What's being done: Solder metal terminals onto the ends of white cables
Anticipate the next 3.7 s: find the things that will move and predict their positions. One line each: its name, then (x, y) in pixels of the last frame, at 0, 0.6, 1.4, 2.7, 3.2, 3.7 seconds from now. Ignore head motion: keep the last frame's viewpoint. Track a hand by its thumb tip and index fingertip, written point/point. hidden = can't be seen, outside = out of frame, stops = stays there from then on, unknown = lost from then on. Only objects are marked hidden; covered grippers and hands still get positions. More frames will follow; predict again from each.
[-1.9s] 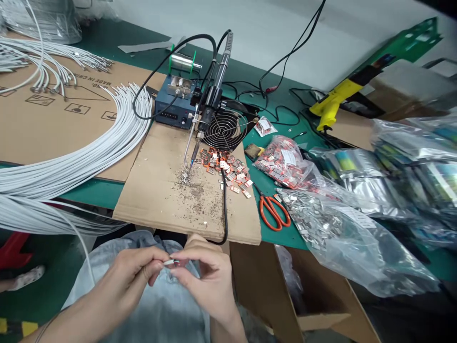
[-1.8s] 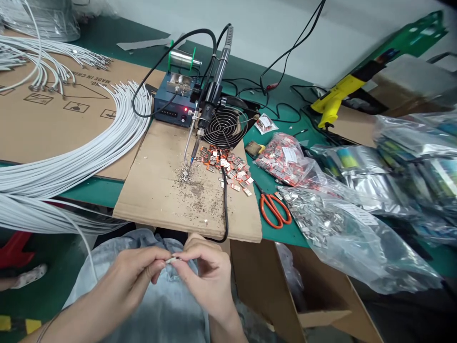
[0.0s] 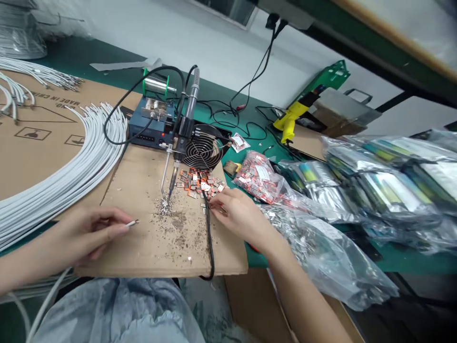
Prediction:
white cable: (54, 291) (105, 255) (112, 249) hidden hidden (122, 266)
small orange and silver terminal: hidden (197, 211) (175, 202) hidden hidden hidden
left hand: (129, 228)/(130, 231) (161, 206)/(162, 209) (163, 206)/(166, 210) unknown
right hand: (217, 205)/(212, 207) (197, 210)/(188, 208) (173, 200)/(174, 202) unknown

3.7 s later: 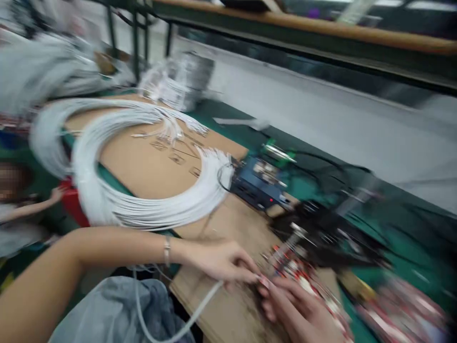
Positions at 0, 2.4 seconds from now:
left hand: (263, 286)/(264, 293) outside

